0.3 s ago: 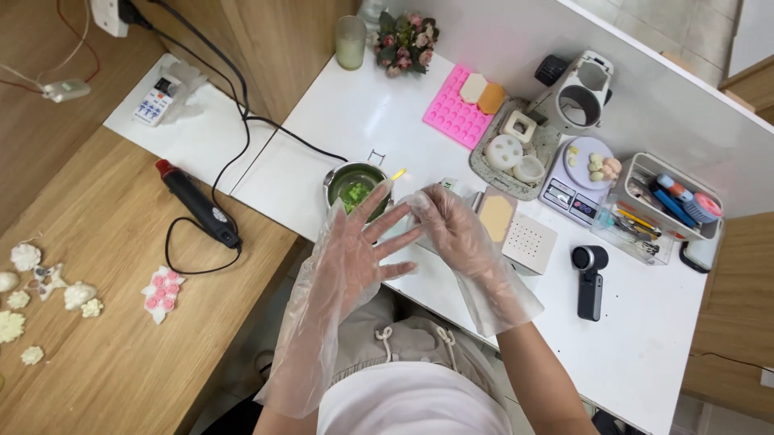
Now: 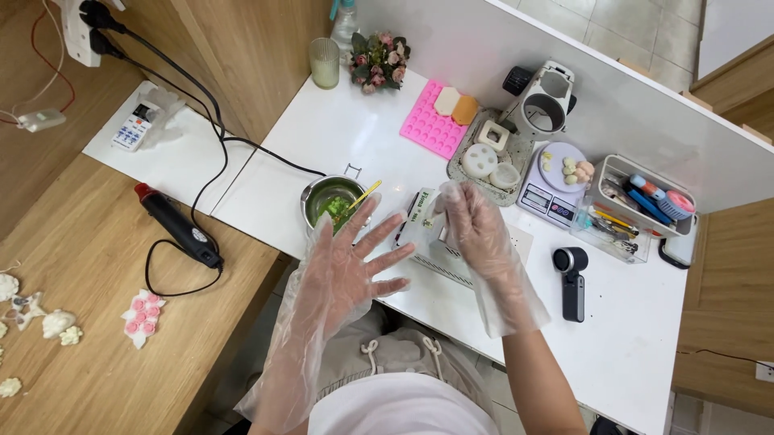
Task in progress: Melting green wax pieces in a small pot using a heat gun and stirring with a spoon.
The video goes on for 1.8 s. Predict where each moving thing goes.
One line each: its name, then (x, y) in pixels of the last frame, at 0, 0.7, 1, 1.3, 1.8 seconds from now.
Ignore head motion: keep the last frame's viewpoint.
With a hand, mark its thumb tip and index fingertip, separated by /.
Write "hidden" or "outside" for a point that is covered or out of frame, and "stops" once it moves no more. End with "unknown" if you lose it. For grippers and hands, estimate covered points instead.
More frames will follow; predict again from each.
left hand: (325, 219)/(376, 201) (378, 225)/(422, 216) (367, 227)/(415, 208) (340, 217)/(390, 189) (370, 235)/(415, 216)
right hand: (443, 194)/(437, 211) (434, 207)/(439, 210) (483, 178)/(466, 194) (447, 225)/(452, 233) (454, 221)/(454, 234)

